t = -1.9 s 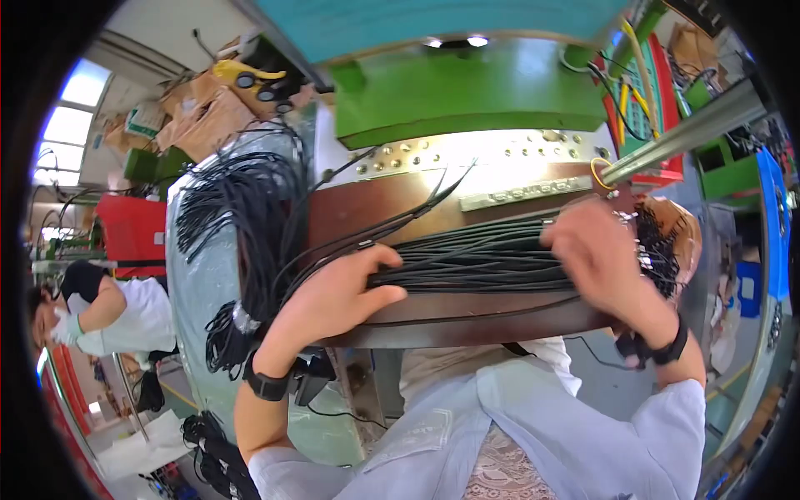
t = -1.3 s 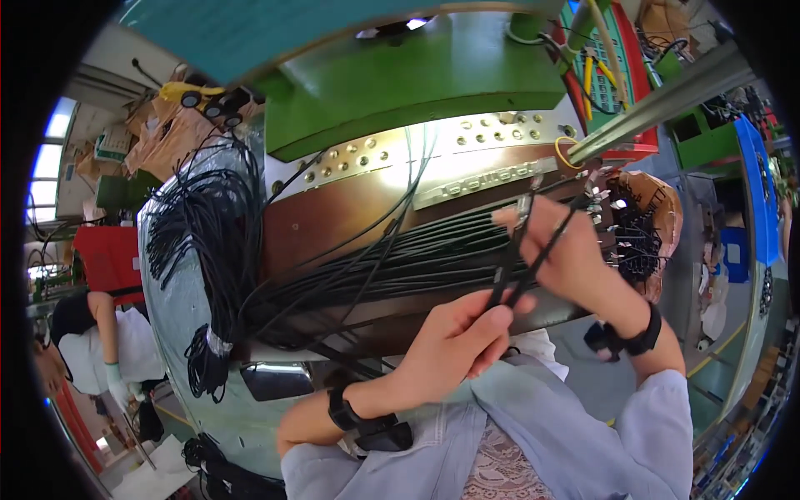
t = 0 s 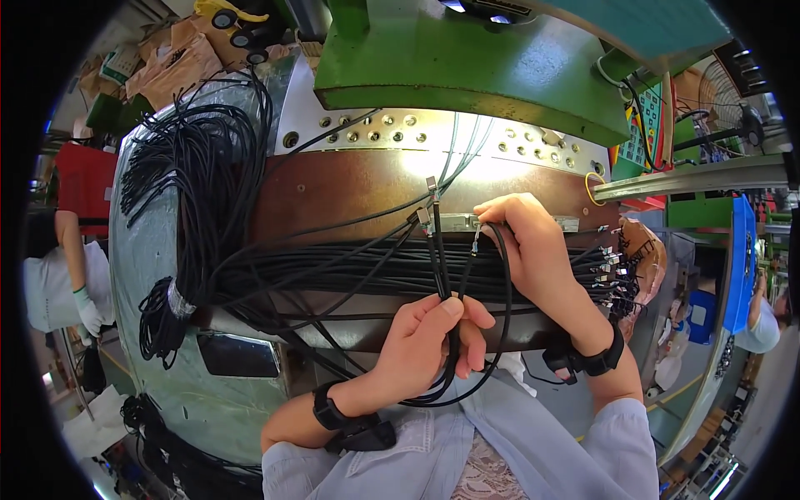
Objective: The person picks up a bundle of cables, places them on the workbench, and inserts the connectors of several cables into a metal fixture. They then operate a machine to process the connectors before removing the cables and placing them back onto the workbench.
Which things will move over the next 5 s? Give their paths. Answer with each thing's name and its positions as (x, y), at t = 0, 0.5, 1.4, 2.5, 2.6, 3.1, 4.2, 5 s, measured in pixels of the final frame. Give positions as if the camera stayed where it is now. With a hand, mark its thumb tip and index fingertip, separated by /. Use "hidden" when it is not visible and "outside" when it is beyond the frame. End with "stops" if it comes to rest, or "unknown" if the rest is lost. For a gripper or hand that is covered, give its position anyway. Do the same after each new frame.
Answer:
slotted metal fixture bar: (498, 224) (488, 223) (514, 221) (514, 221) (514, 221) (514, 221) (514, 221) (500, 225)
bunch of four black cables: (419, 206) (419, 206) (419, 206) (419, 206) (419, 206) (419, 206) (459, 180) (243, 296)
bunch of four black cables: (450, 295) (494, 297) (517, 294) (510, 262) (519, 266) (526, 320) (529, 298) (508, 305)
left hand: (453, 297)/(483, 322) (485, 305)/(514, 329) (517, 314)/(535, 339) (509, 264)/(526, 288) (515, 269)/(531, 291) (517, 340)/(506, 341) (480, 99)/(503, 129) (232, 232)/(270, 244)
right hand: (491, 227)/(491, 219) (515, 238)/(508, 230) (532, 217)/(533, 207) (545, 253)/(540, 239) (550, 255)/(542, 237) (561, 244)/(567, 234) (534, 85)/(537, 75) (531, 233)/(526, 211)

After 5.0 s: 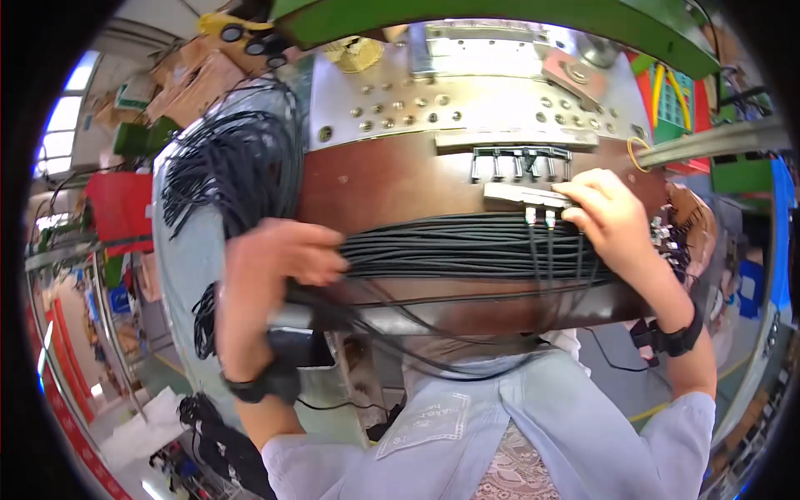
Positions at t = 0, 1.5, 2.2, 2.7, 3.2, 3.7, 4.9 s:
slotted metal fixture bar: (544, 199) (501, 27) hidden hidden hidden hidden hidden
slotted metal fixture bar: (516, 140) (516, 140) (516, 140) (516, 140) (508, 140) (515, 141) (555, 150)
bunch of four black cables: (559, 281) (496, 115) (488, 161) stops
left hand: (277, 231)/(317, 238) (452, 57)/(456, 23) (375, 339)/(370, 326) (378, 325)/(374, 312) (560, 324)/(585, 247) (465, 276)/(481, 233) (581, 274)/(597, 291)
right hand: (577, 205)/(570, 183) (540, 59)/(546, 29) (595, 335)/(598, 321) (603, 308)/(610, 294) (591, 153)/(597, 138) (681, 259)/(685, 238) (562, 175)/(571, 143)

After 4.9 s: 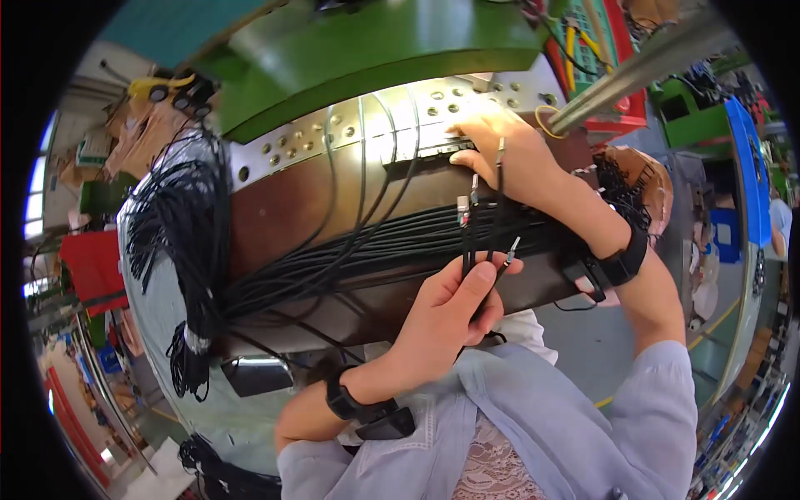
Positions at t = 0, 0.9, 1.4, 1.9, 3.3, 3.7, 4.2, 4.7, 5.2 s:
slotted metal fixture bar: (448, 140) (416, 209) (432, 209) (437, 206) (460, 202) (468, 199) (454, 198) (448, 206) (448, 206)
bunch of four black cables: (372, 181) (372, 181) (372, 181) (372, 181) (372, 181) (372, 181) (372, 181) (392, 124) (231, 349)
bunch of four black cables: (478, 260) (432, 287) (441, 278) (453, 270) (493, 276) (493, 274) (486, 276) (490, 282) (490, 282)
left hand: (487, 260)/(515, 273) (418, 292)/(449, 325) (415, 282)/(464, 318) (447, 274)/(492, 315) (423, 223)/(416, 220) (440, 222)/(438, 218) (398, 192)/(404, 164) (384, 61)/(411, 74) (139, 296)/(155, 311)
right hand: (467, 163)/(467, 129) (449, 213)/(438, 202) (459, 212)/(463, 206) (459, 213)/(458, 205) (519, 210)/(521, 203) (512, 216)/(514, 207) (518, 211)/(498, 187) (437, 11)/(446, 35) (435, 108)/(428, 100)

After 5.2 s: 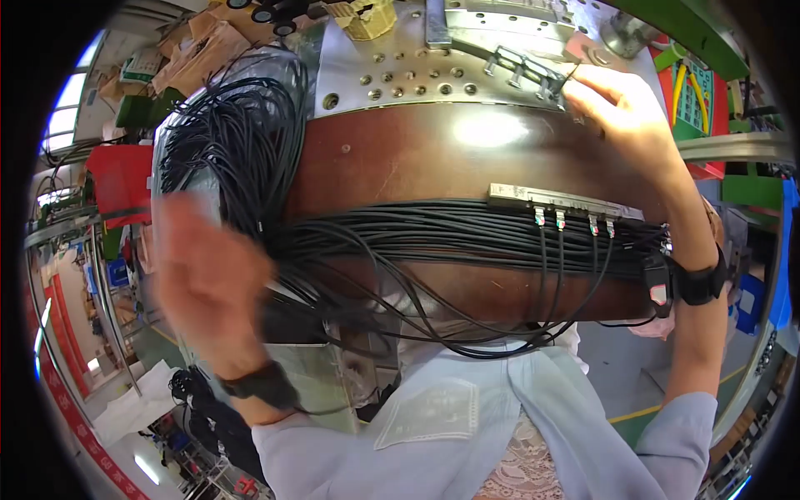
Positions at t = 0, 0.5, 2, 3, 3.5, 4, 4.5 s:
slotted metal fixture bar: (525, 65) (543, 127) (543, 127) (543, 127) (520, 126) (569, 145) (569, 145)
slotted metal fixture bar: (569, 203) (555, 191) hidden hidden hidden hidden hidden
bunch of four black cables: (570, 285) (561, 279) (486, 139) stops
black plastic comb-shaped runner: (525, 75) (555, 139) (555, 139) (555, 139) (535, 141) hidden hidden
left hand: (175, 216)/(194, 238) (458, 227)/(483, 244) (439, 52)/(432, 7) (371, 302)/(368, 291) (563, 324)/(593, 254) (415, 229)/(425, 194) (582, 256)/(559, 253)
right hand: (567, 97)/(558, 86) (582, 202)/(573, 181) (577, 57)/(580, 34) (604, 306)/(611, 290) (577, 157)/(569, 114) (682, 202)/(688, 195) (593, 291)/(595, 272)

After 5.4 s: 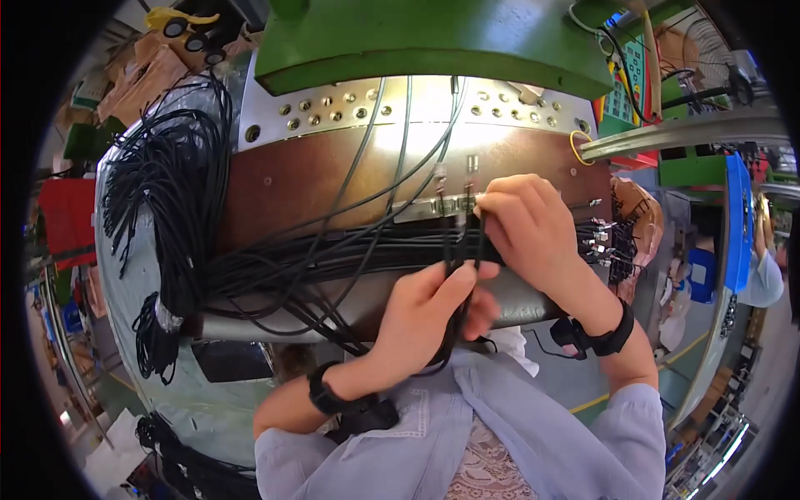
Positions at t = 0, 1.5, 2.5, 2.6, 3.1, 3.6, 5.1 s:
slotted metal fixture bar: (465, 204) (473, 208) (486, 207) (486, 207) (489, 209) (476, 206) (482, 213)
bunch of four black cables: (400, 169) (400, 169) (400, 169) (400, 169) (400, 169) (437, 125) (130, 255)
bunch of four black cables: (462, 257) (457, 267) (504, 245) (516, 243) (516, 279) (506, 282) (501, 290)
left hand: (467, 266)/(490, 269) (463, 266)/(507, 292) (505, 246)/(533, 283) (514, 251)/(536, 289) (445, 252)/(446, 215) (425, 51)/(446, 60) (70, 275)/(97, 274)
right hand: (489, 212)/(490, 201) (486, 218)/(483, 204) (544, 203)/(540, 196) (549, 202)/(546, 196) (533, 212)/(543, 202) (535, 214)/(540, 206) (490, 147)/(488, 111)

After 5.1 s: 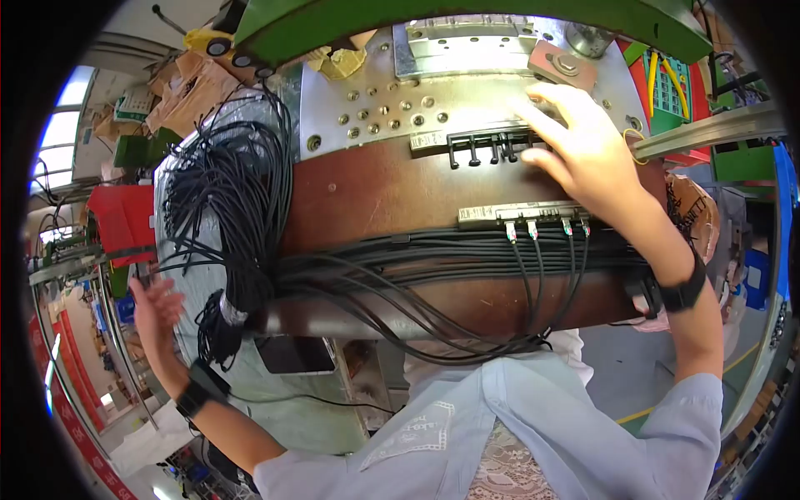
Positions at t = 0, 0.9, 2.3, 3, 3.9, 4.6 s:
bunch of four black cables: (550, 290) (478, 111) (485, 145) stops
left hand: (132, 282)/(160, 280) (475, 39)/(497, 61) (383, 344)/(380, 336) (388, 331)/(384, 318) (351, 275)/(350, 244) (581, 249)/(569, 212)
right hand: (533, 148)/(526, 112) (546, 57)/(535, 44) (602, 320)/(613, 301) (612, 307)/(617, 288) (692, 209)/(686, 173) (563, 328)/(553, 316)

